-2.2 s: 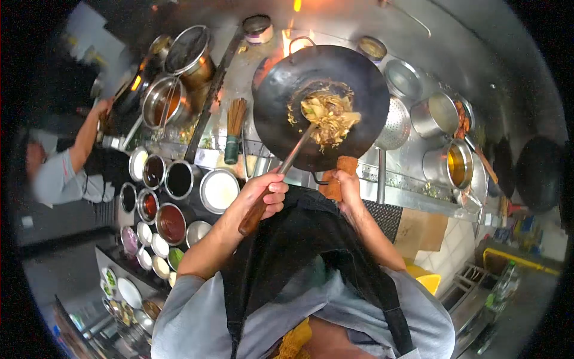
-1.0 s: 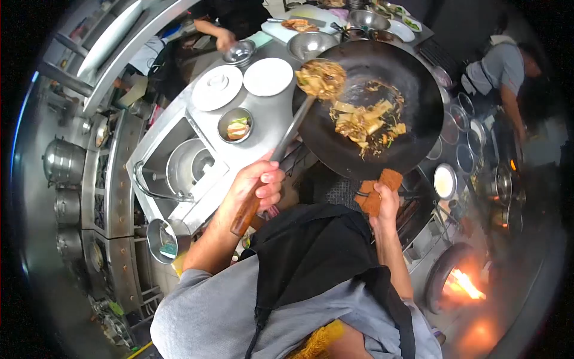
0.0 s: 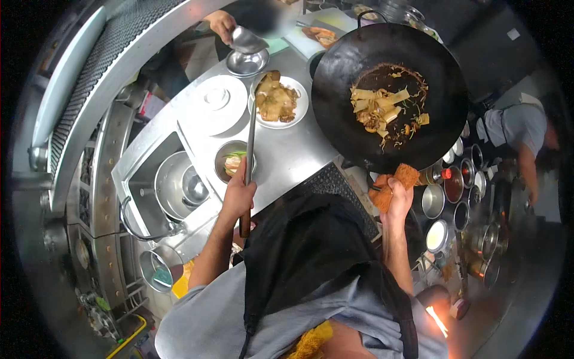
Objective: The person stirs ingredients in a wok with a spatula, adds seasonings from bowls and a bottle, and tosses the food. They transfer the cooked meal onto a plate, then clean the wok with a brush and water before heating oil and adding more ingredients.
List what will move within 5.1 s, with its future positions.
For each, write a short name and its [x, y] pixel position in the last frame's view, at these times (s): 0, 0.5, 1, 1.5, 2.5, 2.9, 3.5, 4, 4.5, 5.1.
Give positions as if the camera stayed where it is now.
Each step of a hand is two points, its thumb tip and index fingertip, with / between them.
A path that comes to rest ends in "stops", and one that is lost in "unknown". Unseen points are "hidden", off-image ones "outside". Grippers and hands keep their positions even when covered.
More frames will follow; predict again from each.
black wok: [389, 97] [379, 84] [359, 70] [351, 66] [354, 61] [340, 53] [338, 48] [344, 53] [354, 56] [435, 189]
long metal ladle with wooden grip: [251, 142] [256, 142] [315, 114] [321, 120] [267, 119] [252, 124] [269, 133] [273, 113] [225, 136] [402, 194]
orange-brown cloth: [394, 187] [401, 162] [388, 145] [379, 135] [379, 134] [371, 128] [365, 117] [372, 123] [379, 131] [413, 275]
left hand: [252, 185]/[244, 157] [258, 194]/[245, 166] [299, 149]/[304, 120] [295, 155]/[305, 127] [242, 162]/[247, 134] [227, 165]/[235, 136] [243, 176]/[248, 149] [252, 159]/[254, 135] [196, 182]/[203, 159] [350, 225]/[364, 216]
right hand: [393, 181]/[396, 172] [397, 157]/[400, 146] [387, 140]/[388, 130] [377, 130]/[377, 120] [376, 129]/[379, 117] [366, 125]/[369, 113] [361, 113]/[365, 103] [367, 118]/[373, 107] [374, 126]/[381, 116] [419, 277]/[425, 269]

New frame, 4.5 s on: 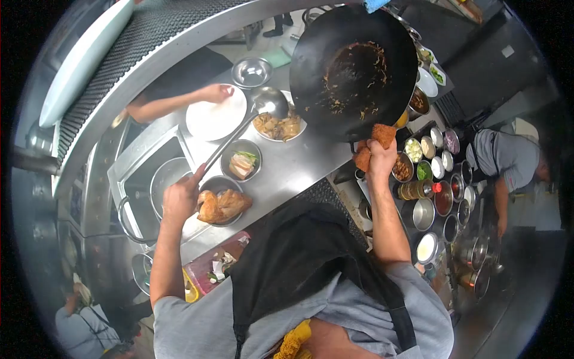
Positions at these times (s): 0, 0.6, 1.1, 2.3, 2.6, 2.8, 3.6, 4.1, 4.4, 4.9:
black wok: [353, 74] [425, 202] [403, 307] [415, 309] stops
long metal ladle with wooden grip: [229, 144] [394, 205] [440, 284] [400, 355] [371, 358] outside [421, 332] [444, 278] [424, 315] outside
orange-brown cloth: [375, 145] [427, 286] [408, 342] outside outside outside [414, 332] [424, 310] [411, 339] [290, 346]
left hand: [197, 187]/[206, 164] [345, 233]/[358, 226] [401, 281]/[412, 276] [403, 345]/[402, 346] [369, 351]/[373, 356] outside [423, 317]/[420, 320] [439, 261]/[442, 262] [407, 297]/[417, 299] outside
right hand: [370, 141]/[377, 132] [412, 284]/[417, 276] [383, 325]/[383, 322] [296, 329]/[294, 322] [276, 331]/[276, 326] [266, 329]/[266, 323] [381, 319]/[380, 309] [409, 303]/[408, 301] [386, 318]/[382, 314] [257, 317]/[253, 311]

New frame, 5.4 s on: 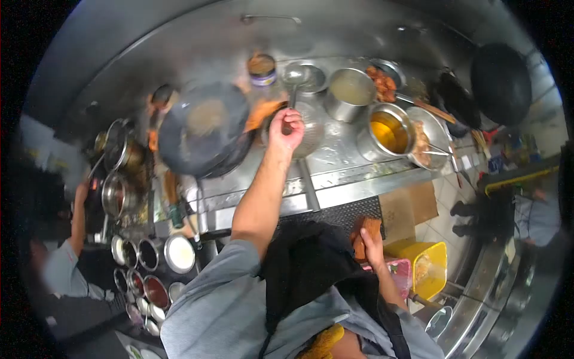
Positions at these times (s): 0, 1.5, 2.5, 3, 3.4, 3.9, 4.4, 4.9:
long metal ladle with wooden grip: [292, 100] [299, 109] [187, 137] [142, 177] [139, 159] [165, 185] [170, 181] [170, 183]
orange-brown cloth: [365, 237] hidden hidden [260, 210] stops
bamboo brush with green handle: [173, 199] [173, 199] [173, 199] [166, 192] [195, 192] [203, 146] [207, 124] [199, 141]
left hand: [285, 111]/[285, 112] [306, 132]/[302, 121] [191, 150]/[191, 155] [140, 205]/[148, 191] [140, 196]/[142, 177] [167, 205]/[168, 209] [174, 203]/[176, 201] [169, 208]/[175, 201]
right hand: [363, 230]/[363, 226] [358, 263]/[364, 261] [229, 208]/[228, 193] [174, 219]/[173, 209] [227, 222]/[224, 206] [218, 140]/[219, 124] [221, 131]/[219, 115] [211, 137]/[212, 122]

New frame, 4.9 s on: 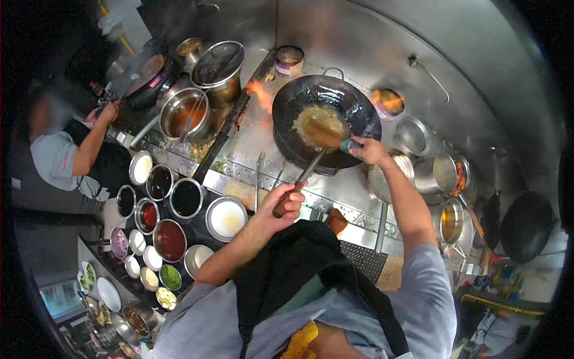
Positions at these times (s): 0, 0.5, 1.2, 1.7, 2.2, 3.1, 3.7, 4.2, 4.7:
long metal ladle with wooden grip: [311, 167] [304, 160] [263, 141] [263, 145] [269, 136] [400, 192] [450, 239] [448, 232] [448, 232]
bamboo brush with green handle: [335, 138] [346, 128] [341, 121] [357, 124] [367, 131] [428, 245] [458, 289] [354, 153] [345, 145]
left hand: [295, 190]/[304, 187] [286, 188]/[293, 184] [214, 154]/[213, 153] [215, 155]/[215, 155] [234, 183]/[231, 182] [367, 238]/[366, 233] [428, 264]/[432, 250] [332, 180]/[336, 151] [332, 153]/[336, 135]
right hand: [352, 146]/[356, 131] [358, 147]/[362, 133] [357, 140]/[362, 128] [364, 143]/[369, 135] [372, 152]/[379, 144] [414, 266]/[424, 258] [429, 303]/[438, 301] [379, 234]/[387, 231] [366, 210]/[379, 199]

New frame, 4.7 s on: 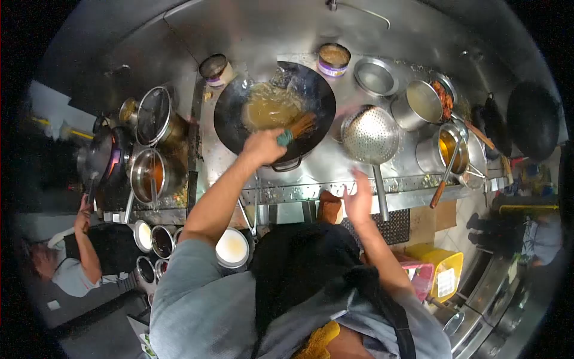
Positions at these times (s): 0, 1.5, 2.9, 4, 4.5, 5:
black wok: [274, 112] [277, 113] [276, 114] [280, 129] [286, 147] [295, 124]
bamboo brush with green handle: [294, 131] [257, 116] [267, 107] [201, 185] [193, 210] [209, 205]
left hand: [284, 146]/[281, 124] [257, 133]/[254, 118] [257, 124]/[251, 106] [221, 248]/[200, 232] [224, 284]/[201, 272] [237, 269]/[215, 254]
right hand: [345, 187]/[353, 170] [287, 174]/[284, 172] [283, 173]/[285, 174] [289, 197]/[289, 196] [285, 227]/[293, 225] [308, 209]/[315, 213]

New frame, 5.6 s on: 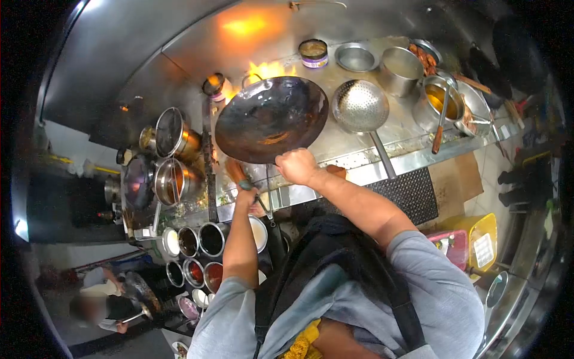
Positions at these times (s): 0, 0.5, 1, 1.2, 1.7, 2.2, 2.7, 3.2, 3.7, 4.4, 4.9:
black wok: [272, 119] [269, 109] stops
long metal ladle with wooden grip: [443, 114] [443, 114] [446, 112] [434, 97] [375, 72] [385, 65] [348, 101] [367, 60] [374, 68] [340, 93] [379, 93]
left hand: [255, 188]/[237, 183] [253, 188]/[243, 183] [251, 179]/[250, 175] [259, 186]/[260, 183] [298, 219]/[296, 216] [299, 178]/[295, 173] [285, 146]/[286, 143] [296, 210]/[295, 206] [302, 238]/[300, 233] [255, 195]/[234, 189] [248, 192]/[234, 187]
right hand: [277, 168]/[284, 165] [266, 156]/[269, 154] [442, 137]/[447, 135] [420, 120]/[420, 119] [385, 88]/[386, 87] [404, 70]/[395, 71] [390, 116]/[372, 118] [391, 88]/[385, 75] [381, 70]/[382, 70] [374, 104]/[370, 107] [394, 146]/[398, 124]

